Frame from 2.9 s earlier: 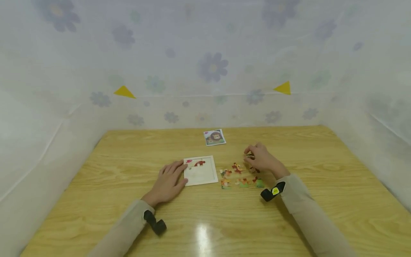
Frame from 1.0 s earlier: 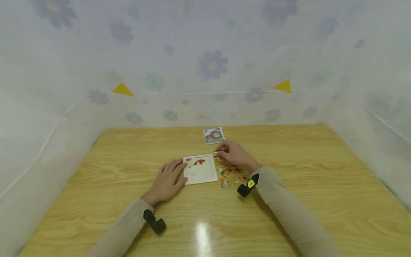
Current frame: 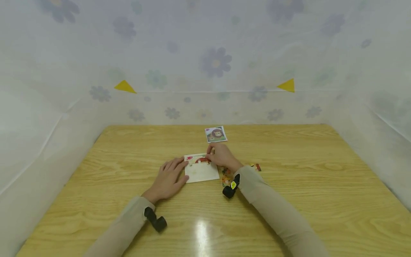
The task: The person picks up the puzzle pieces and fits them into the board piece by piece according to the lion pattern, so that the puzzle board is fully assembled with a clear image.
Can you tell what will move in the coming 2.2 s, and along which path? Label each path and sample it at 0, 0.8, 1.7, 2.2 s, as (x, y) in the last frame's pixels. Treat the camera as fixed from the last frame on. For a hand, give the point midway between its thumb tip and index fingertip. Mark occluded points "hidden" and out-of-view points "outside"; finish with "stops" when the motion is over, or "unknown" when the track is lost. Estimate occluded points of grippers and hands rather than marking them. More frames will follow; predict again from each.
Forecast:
puzzle piece with lion tail and foliage: (226, 170) (226, 170) (221, 164) (211, 160)
right hand: (208, 156) (225, 158) (224, 162) (215, 157)

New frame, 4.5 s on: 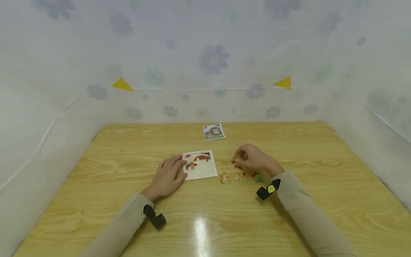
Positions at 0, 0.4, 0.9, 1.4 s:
right hand: (237, 160) (237, 161) (235, 161) (228, 154)

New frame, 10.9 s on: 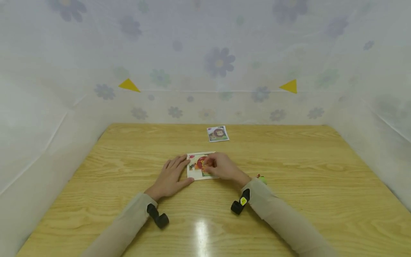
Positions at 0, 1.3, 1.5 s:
orange and green puzzle piece: (206, 169) (194, 171) (194, 172)
right hand: (206, 168) (194, 171) (194, 171)

